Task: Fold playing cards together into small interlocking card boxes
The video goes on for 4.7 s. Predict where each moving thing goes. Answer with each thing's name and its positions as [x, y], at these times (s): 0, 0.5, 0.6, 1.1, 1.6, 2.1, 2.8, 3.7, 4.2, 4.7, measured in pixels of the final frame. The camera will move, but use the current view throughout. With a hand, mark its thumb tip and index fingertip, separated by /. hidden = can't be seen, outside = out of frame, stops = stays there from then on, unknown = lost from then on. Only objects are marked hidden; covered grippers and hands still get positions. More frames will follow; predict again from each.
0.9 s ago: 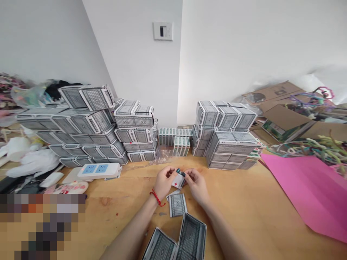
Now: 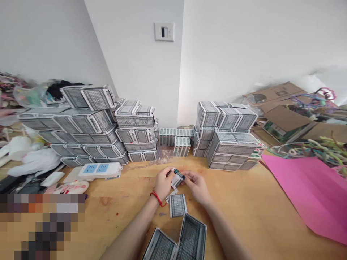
left hand: [176, 172]/[178, 172] [179, 174]/[179, 173] [180, 175]/[180, 175] [177, 175]/[181, 174] [178, 177]/[181, 177] [178, 179]/[181, 179] [177, 175]/[179, 172] [181, 177]/[183, 175] [180, 177]/[184, 175] [178, 177]/[183, 176]

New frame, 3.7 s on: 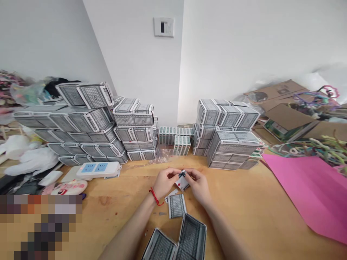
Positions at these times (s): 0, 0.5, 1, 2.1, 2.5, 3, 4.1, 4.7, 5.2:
left hand: [181, 176]/[183, 174] [180, 176]/[184, 175] [177, 176]/[183, 175] [178, 174]/[182, 170] [181, 175]/[182, 173] [183, 177]/[183, 177] [176, 173]/[177, 169] [176, 173]/[179, 173] [177, 173]/[178, 177]
right hand: [185, 175]/[183, 174] [186, 173]/[184, 171] [185, 173]/[184, 174] [190, 171]/[189, 173] [188, 171]/[188, 174] [187, 172]/[185, 174] [184, 176]/[181, 176] stops

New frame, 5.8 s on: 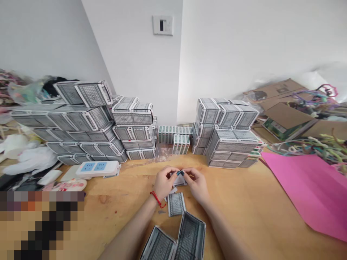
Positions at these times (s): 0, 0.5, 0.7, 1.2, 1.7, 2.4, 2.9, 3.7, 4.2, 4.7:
folded playing cards with red diamond face: [179, 178] [180, 178] [179, 178] [180, 177] [180, 180] [182, 177] [180, 176] [178, 175] [178, 173] [183, 171]
left hand: [179, 173]/[180, 173] [175, 175]/[181, 172] [172, 175]/[179, 168] [178, 172]/[180, 174] [177, 174]/[178, 177] [178, 173]/[180, 172] [176, 173]/[178, 166] [175, 172]/[176, 167] [172, 169]/[174, 164] [175, 174]/[179, 163]
right hand: [184, 174]/[182, 173] [184, 173]/[183, 176] [185, 173]/[184, 176] [184, 173]/[185, 174] [183, 174]/[183, 176] [183, 175]/[181, 171] [184, 172]/[181, 171] [186, 171]/[183, 176] [182, 174]/[181, 171] [189, 169]/[187, 166]

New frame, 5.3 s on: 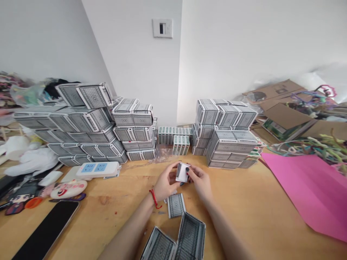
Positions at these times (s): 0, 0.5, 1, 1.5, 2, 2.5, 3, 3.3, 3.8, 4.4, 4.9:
left hand: [184, 184]/[181, 164] [182, 179]/[175, 162] [182, 180]/[179, 165] [185, 185]/[184, 168] [184, 186]/[184, 170] [183, 184]/[183, 169] [182, 184]/[182, 169] stops
right hand: [189, 169]/[186, 166] [194, 167]/[193, 163] [196, 168]/[198, 173] [189, 171]/[193, 177] [188, 171]/[190, 177] [185, 174]/[188, 178] [184, 175]/[186, 177] [184, 175]/[186, 177] [183, 175]/[186, 178] [182, 176]/[187, 177] [181, 176]/[188, 175]

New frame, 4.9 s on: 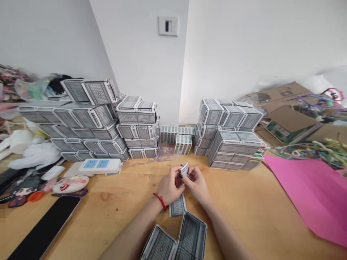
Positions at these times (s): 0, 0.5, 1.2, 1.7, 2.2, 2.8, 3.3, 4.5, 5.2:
left hand: [183, 184]/[182, 169] [189, 187]/[183, 169] [180, 175]/[181, 166] [178, 174]/[179, 174] [185, 180]/[184, 174] [182, 181]/[182, 165] [182, 182]/[183, 166] [186, 186]/[187, 168] [182, 182]/[183, 166]
right hand: [183, 175]/[190, 175] [183, 175]/[183, 174] [188, 172]/[187, 166] [191, 169]/[189, 164] [189, 176]/[189, 162] [189, 170]/[183, 172] [190, 170]/[186, 173] [188, 171]/[185, 171] [187, 173]/[185, 180]

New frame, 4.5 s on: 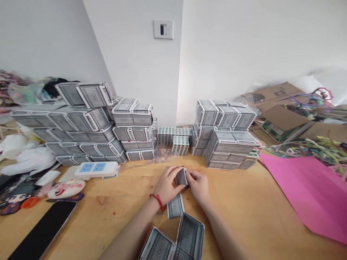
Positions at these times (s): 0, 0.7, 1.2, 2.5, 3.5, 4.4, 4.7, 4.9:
folded playing cards with red diamond face: [182, 177] [179, 175] [178, 173] [177, 172] [180, 183] [180, 181] [190, 170] [191, 168]
left hand: [183, 187]/[184, 169] [180, 183]/[181, 167] [179, 181]/[179, 166] [177, 180]/[180, 165] [179, 172]/[178, 181] [182, 175]/[175, 188] [184, 185]/[182, 190] [183, 204]/[189, 197]
right hand: [185, 172]/[182, 172] [184, 173]/[183, 181] [185, 173]/[183, 182] [182, 178]/[177, 177] [185, 173]/[182, 186] [185, 172]/[183, 184] [199, 166]/[195, 177] [197, 166]/[194, 173]

